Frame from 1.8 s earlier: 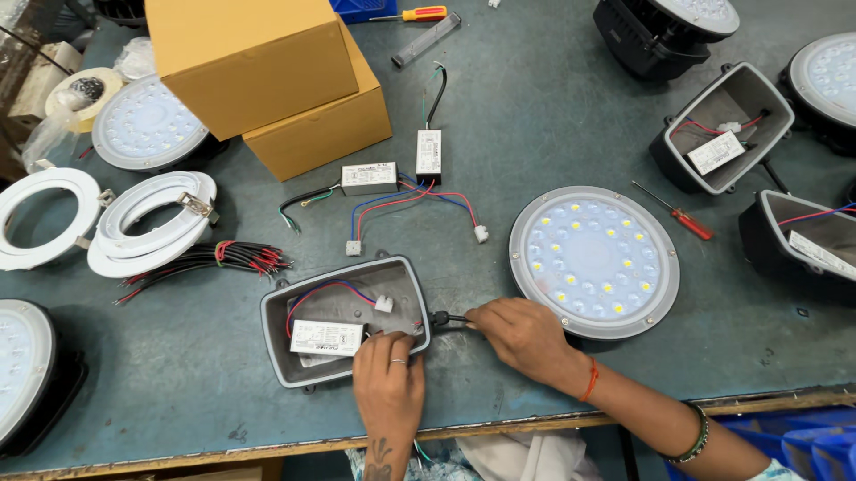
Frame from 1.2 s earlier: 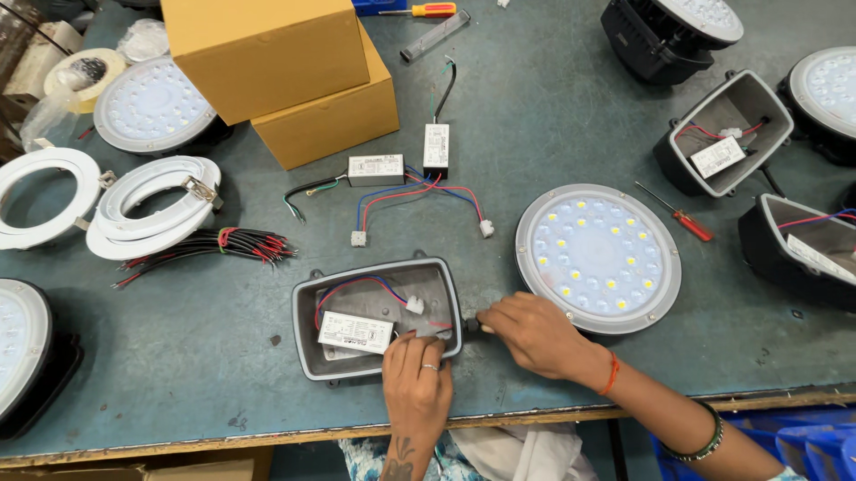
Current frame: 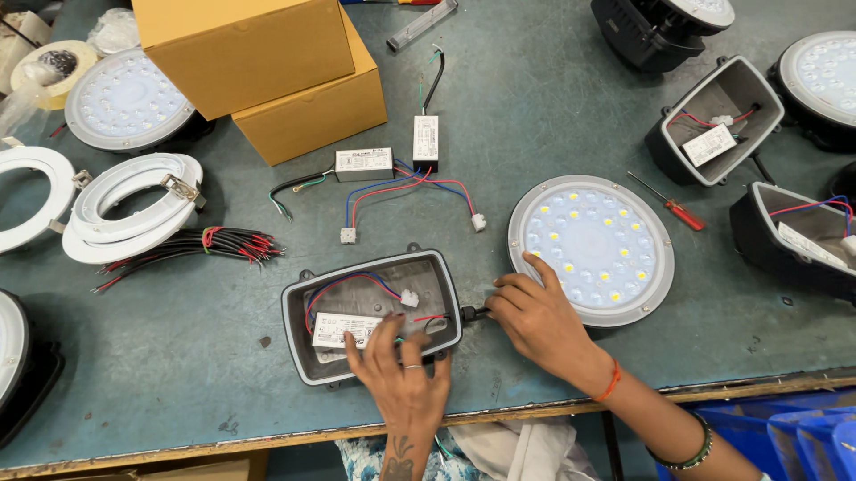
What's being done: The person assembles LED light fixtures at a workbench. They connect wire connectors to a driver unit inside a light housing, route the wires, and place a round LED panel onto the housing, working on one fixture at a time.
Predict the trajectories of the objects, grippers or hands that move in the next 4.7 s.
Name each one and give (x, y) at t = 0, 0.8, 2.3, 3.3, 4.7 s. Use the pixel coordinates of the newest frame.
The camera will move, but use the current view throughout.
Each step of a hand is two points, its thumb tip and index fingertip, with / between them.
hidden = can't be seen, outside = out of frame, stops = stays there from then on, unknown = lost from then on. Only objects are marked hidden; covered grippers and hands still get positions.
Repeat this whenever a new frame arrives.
grey open light housing: (372, 317) (374, 312) (401, 296) (418, 283) (418, 289)
black cable with red and black leads: (439, 318) (435, 309) (429, 302) (449, 276) (452, 305)
white connector with red and blue wires: (409, 298) (409, 298) (409, 298) (453, 260) (424, 322)
left hand: (441, 349)/(424, 336) (451, 342)/(426, 333) (467, 330)/(459, 321) (411, 261)/(412, 252) (415, 330)/(410, 310)
right hand: (495, 316)/(491, 303) (493, 307)/(479, 295) (463, 311)/(440, 289) (477, 280)/(462, 268) (460, 305)/(455, 298)

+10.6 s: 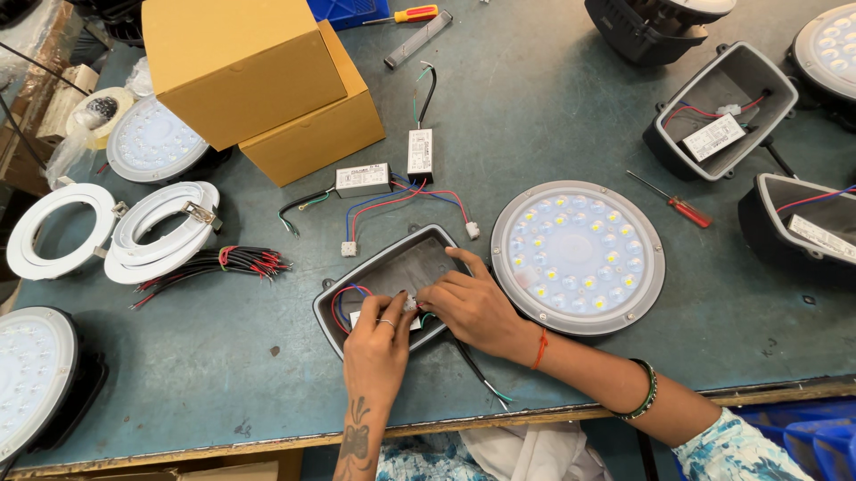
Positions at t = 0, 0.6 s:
right hand: (427, 307)/(424, 300) (500, 287)/(489, 285)

